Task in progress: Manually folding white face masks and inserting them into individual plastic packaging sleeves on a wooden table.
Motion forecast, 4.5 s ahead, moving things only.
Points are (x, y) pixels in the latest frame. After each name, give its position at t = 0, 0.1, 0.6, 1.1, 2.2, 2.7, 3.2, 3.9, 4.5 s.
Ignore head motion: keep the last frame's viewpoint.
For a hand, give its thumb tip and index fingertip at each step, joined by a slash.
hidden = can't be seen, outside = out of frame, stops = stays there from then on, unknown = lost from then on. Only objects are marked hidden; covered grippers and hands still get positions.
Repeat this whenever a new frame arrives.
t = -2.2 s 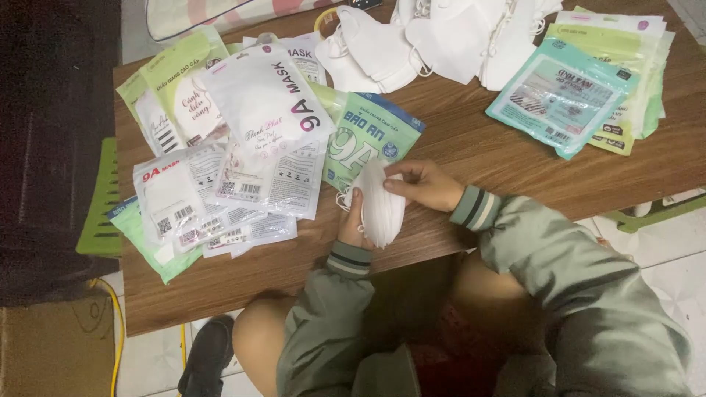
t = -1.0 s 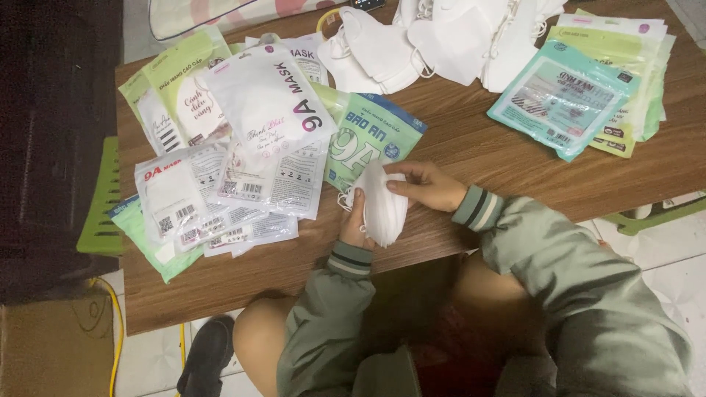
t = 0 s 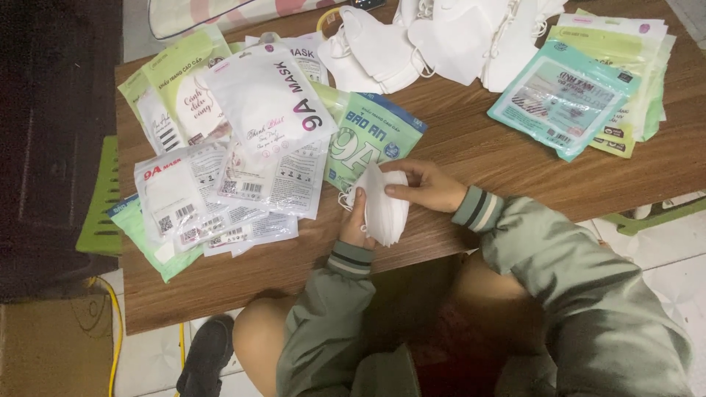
stack of folded white masks: (384, 205) (384, 205) (384, 205) (384, 205) (384, 206) (386, 206) (390, 203) (389, 185) (389, 192)
left hand: (359, 184)/(374, 182) (358, 186)/(372, 185) (360, 185)/(373, 180) (359, 183)/(374, 179) (362, 187)/(373, 183) (364, 187)/(373, 182) (375, 189)/(377, 184) (370, 186)/(374, 178) (380, 193)/(378, 182)
right hand: (385, 188)/(377, 167) (386, 188)/(377, 166) (391, 182)/(379, 167) (387, 189)/(378, 169) (384, 194)/(378, 178) (385, 194)/(381, 176) (383, 190)/(389, 147) (395, 172)/(398, 146) (402, 164)/(404, 137)

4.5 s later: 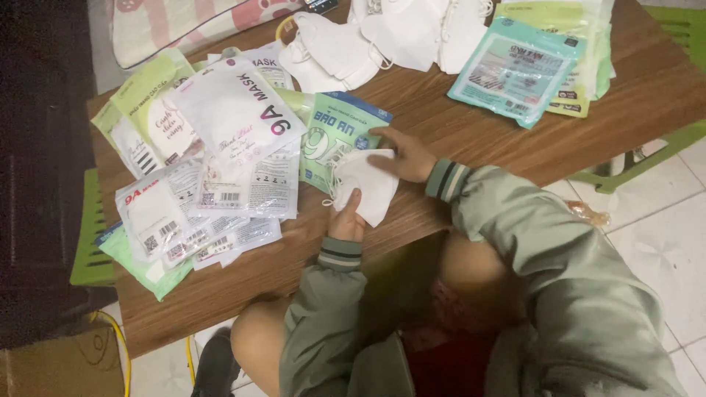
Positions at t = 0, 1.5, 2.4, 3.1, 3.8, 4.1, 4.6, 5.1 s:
stack of folded white masks: (365, 185) (327, 188) (380, 223) (385, 134) stops
teal plastic mask pouch: (517, 71) (399, 119) (365, 152) (357, 163) (361, 200) (359, 205) (353, 210) (353, 211)
left hand: (357, 187)/(354, 177) (315, 187)/(315, 172) (369, 215)/(368, 196) (369, 205)/(362, 192) (413, 220)/(394, 213) (408, 214)/(394, 207) (400, 213)/(381, 203) (395, 209)/(380, 199)
right hand: (372, 156)/(370, 130) (393, 140)/(384, 133) (357, 225)/(363, 200) (392, 124)/(398, 114) stops

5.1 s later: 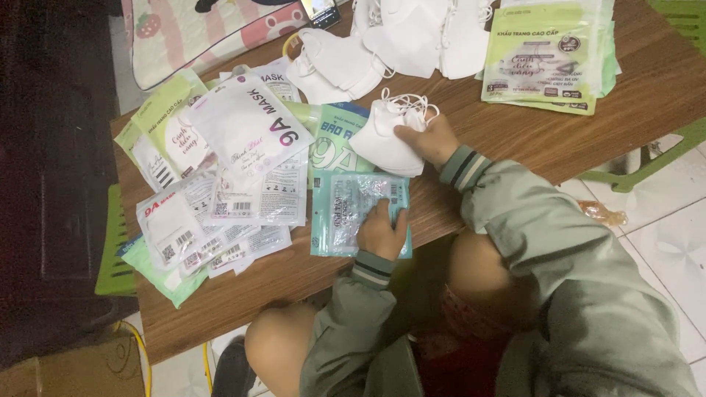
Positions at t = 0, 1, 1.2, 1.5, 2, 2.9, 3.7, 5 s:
stack of folded white masks: (389, 137) (389, 138) (390, 138) (390, 138) (390, 139) (391, 136) (390, 135) (400, 124)
teal plastic mask pouch: (361, 214) (361, 213) (361, 214) (361, 213) (361, 214) (350, 207) (391, 201) (374, 172)
left hand: (403, 211)/(387, 202) (404, 213)/(388, 202) (405, 213)/(388, 202) (408, 213)/(388, 202) (408, 213)/(389, 202) (357, 206)/(334, 194) (354, 204)/(342, 196) (404, 211)/(411, 200)

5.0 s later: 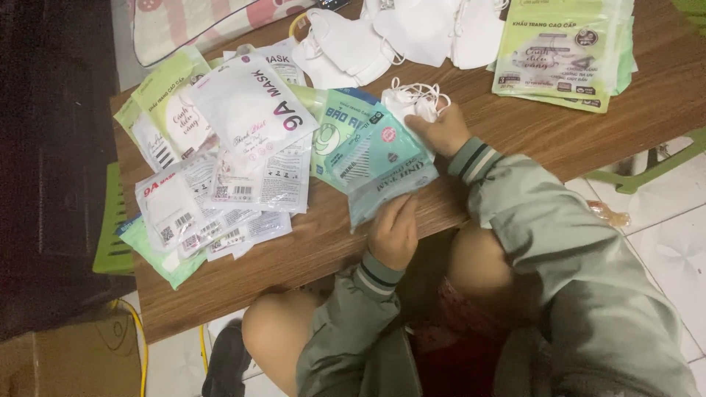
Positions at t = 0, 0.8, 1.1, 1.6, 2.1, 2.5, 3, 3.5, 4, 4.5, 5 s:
stack of folded white masks: (408, 116) (408, 127) (407, 126) (417, 109) (388, 189) (386, 196) (403, 209) (380, 216) (377, 215) (374, 214) hidden
teal plastic mask pouch: (381, 165) (356, 147) (358, 149) (350, 172) (334, 193) (335, 196) (344, 202) (354, 202) (385, 196) (396, 184) (197, 135)
left hand: (410, 207)/(417, 196) (345, 200)/(347, 190) (347, 194)/(340, 178) (371, 203)/(367, 182) (366, 194)/(351, 179) (354, 201)/(345, 185) (380, 199)/(360, 181) (388, 202)/(371, 182) (365, 193)/(337, 178) (365, 198)/(351, 177) (209, 189)/(191, 158)
right hand: (407, 117)/(416, 110) (411, 121)/(418, 113) (410, 124)/(418, 115) (424, 91)/(433, 84) (391, 170)/(382, 161) (392, 184)/(380, 177) (384, 189)/(387, 183) (367, 196)/(362, 188) (390, 182)/(381, 172) (400, 155)/(389, 142) (378, 161)/(369, 149)

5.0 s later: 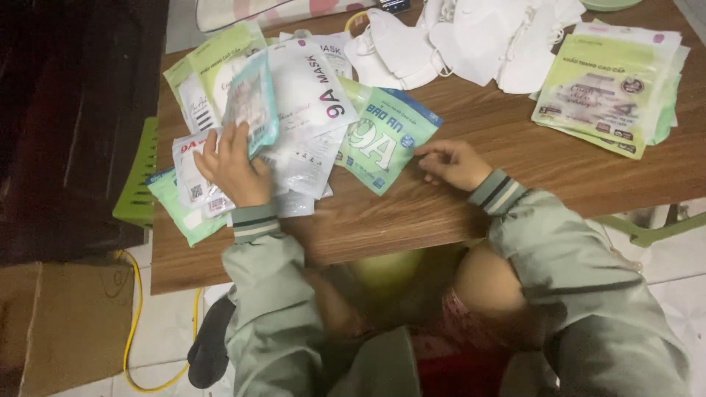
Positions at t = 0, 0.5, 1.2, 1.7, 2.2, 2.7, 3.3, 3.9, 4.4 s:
teal plastic mask pouch: (250, 105) (243, 129) stops
loose bunch of white masks: (402, 50) (402, 50) (397, 43) (403, 36) (447, 48) (465, 141) (456, 142) (464, 146) (469, 145)
left hand: (253, 158)/(246, 124) (338, 163)/(335, 135) (412, 186)/(416, 183) (414, 184)/(417, 184) (414, 187)/(418, 188) (412, 187)/(414, 185) (408, 188)/(410, 186) stops
right hand: (421, 164)/(414, 151) (446, 132)/(445, 124) (421, 86)/(410, 49) (402, 82)/(405, 51) (494, 32)/(484, 22) (464, 134)/(470, 105) (467, 127)/(472, 108) (455, 132)/(454, 112) (459, 133)/(456, 124)

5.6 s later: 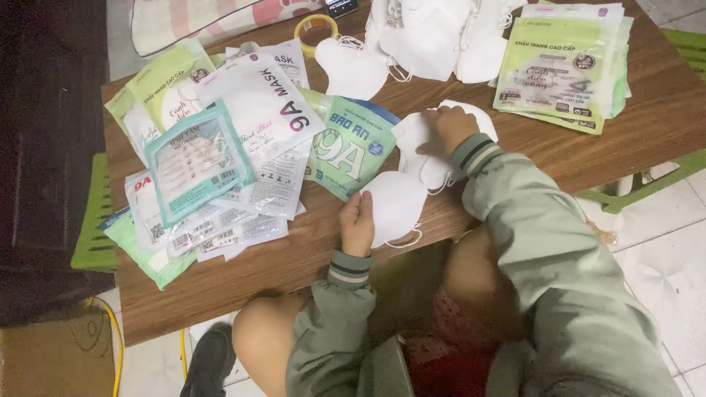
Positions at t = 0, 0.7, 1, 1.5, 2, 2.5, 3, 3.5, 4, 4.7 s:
white face mask: (419, 143) (406, 127) (394, 181) (387, 200) stops
left hand: (369, 186)/(359, 186) (356, 189)/(351, 189) stops
right hand: (421, 150)/(424, 115) (421, 96)/(423, 91) (386, 147)/(384, 141) (375, 167)/(370, 161) (369, 173)/(366, 166) (414, 145)/(425, 108) (416, 147)/(428, 104) (439, 121)/(438, 116) (435, 113)/(432, 114) (421, 148)/(425, 125)

